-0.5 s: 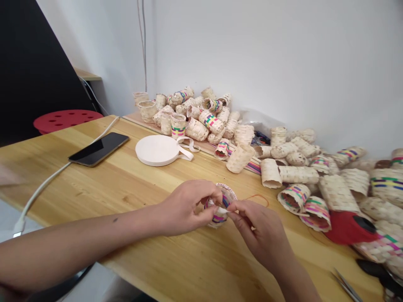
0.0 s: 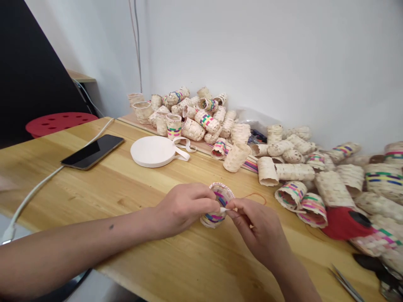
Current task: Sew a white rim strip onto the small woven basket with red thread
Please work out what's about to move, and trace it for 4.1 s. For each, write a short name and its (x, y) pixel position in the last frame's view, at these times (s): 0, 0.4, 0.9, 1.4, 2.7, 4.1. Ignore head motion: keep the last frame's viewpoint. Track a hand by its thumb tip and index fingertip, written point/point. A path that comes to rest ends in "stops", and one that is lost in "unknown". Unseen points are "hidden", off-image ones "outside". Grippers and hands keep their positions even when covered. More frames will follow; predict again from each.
white rim strip: (224, 210) (222, 210) (220, 210) (218, 212) (216, 222) (215, 220)
needle with red thread: (255, 195) (255, 195) (254, 196) (253, 195) (242, 196) hidden
left hand: (214, 207)/(219, 214) (214, 208)/(217, 212) (217, 208)/(216, 211) (217, 214)/(219, 215) (212, 222)/(210, 226) (214, 224)/(217, 225)
right hand: (231, 211)/(227, 211) (230, 211)/(226, 211) (227, 213)/(222, 209) (226, 215)/(222, 214) (237, 230)/(229, 231) (228, 218)/(224, 224)

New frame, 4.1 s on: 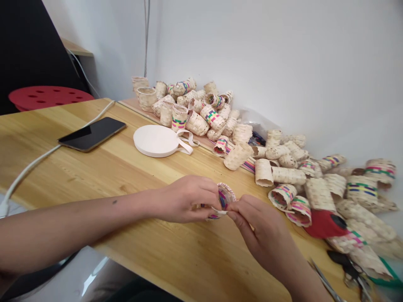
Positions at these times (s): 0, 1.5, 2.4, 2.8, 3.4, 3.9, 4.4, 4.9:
small woven basket with colored stripes: (222, 200) (222, 203) (224, 209) (221, 208) (208, 209) stops
white rim strip: (220, 212) (224, 217) (224, 226) (223, 223) (219, 205) (219, 201) stops
needle with red thread: hidden (245, 199) (242, 199) (242, 203) (240, 209) (242, 208) stops
left hand: (221, 216)/(222, 217) (223, 219)/(219, 222) (221, 224)/(210, 228) (221, 223)/(221, 228) (217, 207)/(213, 208) (217, 203)/(213, 206) stops
right hand: (232, 212)/(227, 217) (253, 214)/(241, 208) (250, 217)/(231, 224) (232, 208)/(226, 224) (225, 190)/(220, 200) (222, 193)/(221, 203) (222, 195)/(218, 204) (223, 191)/(219, 203)

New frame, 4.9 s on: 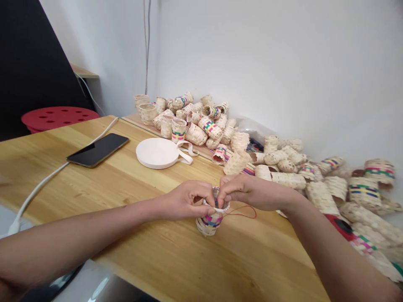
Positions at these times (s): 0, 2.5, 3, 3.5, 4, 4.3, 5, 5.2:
small woven basket with colored stripes: (210, 216) (209, 193) (214, 195) (215, 197) (214, 198) (213, 200) (211, 203) (209, 201)
white rim strip: (219, 210) (213, 196) (213, 207) (214, 209) (213, 210) (213, 209) (214, 204) (213, 198)
needle with red thread: (243, 214) hidden (227, 218) (228, 220) (229, 221) (240, 222) (230, 209) (228, 207)
left hand: (217, 212)/(212, 214) (215, 198)/(208, 200) (214, 208)/(212, 211) (214, 210)/(213, 215) (212, 210)/(214, 216) (212, 210)/(213, 214) (213, 206)/(215, 207) (214, 201)/(213, 202)

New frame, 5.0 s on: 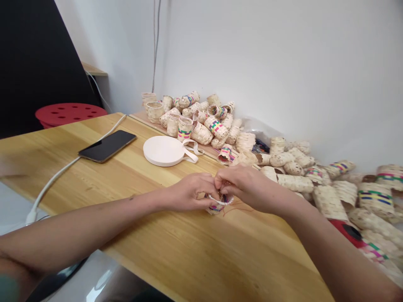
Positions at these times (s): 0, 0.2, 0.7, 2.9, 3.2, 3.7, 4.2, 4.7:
small woven basket with colored stripes: (218, 202) (216, 200) (215, 199) (222, 198) (223, 199) stops
white rim strip: (221, 203) (220, 197) (219, 194) (222, 204) (223, 206) (228, 207) stops
needle with red thread: (237, 209) (235, 207) (234, 210) hidden (254, 220) (282, 220) (283, 222) (277, 219)
left hand: (220, 206)/(222, 206) (221, 200)/(219, 202) (222, 197)/(218, 199) (225, 208)/(222, 208) (225, 214)/(227, 205) (225, 206)/(224, 210) (225, 205)/(226, 207) (226, 208)/(227, 209)

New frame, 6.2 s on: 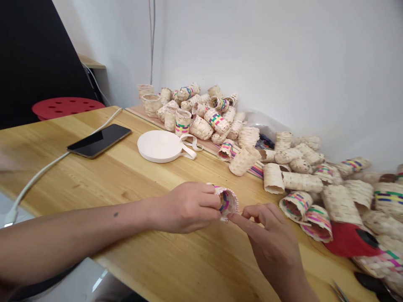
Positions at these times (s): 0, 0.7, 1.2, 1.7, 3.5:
small woven basket with colored stripes: (225, 202) (223, 210) (212, 219) (209, 208) (217, 202)
white rim strip: (224, 218) (223, 227) (220, 219) (218, 199) (219, 205)
needle with red thread: (242, 215) (233, 232) (234, 229) (233, 220) (253, 232)
left hand: (220, 220)/(216, 223) (217, 225)/(218, 230) (217, 220)/(219, 224) (217, 201)/(217, 204) (220, 210)/(222, 204)
right hand: (250, 219)/(230, 217) (248, 208)/(228, 223) (228, 208)/(225, 225) (224, 191)/(218, 194) (284, 232)/(278, 223)

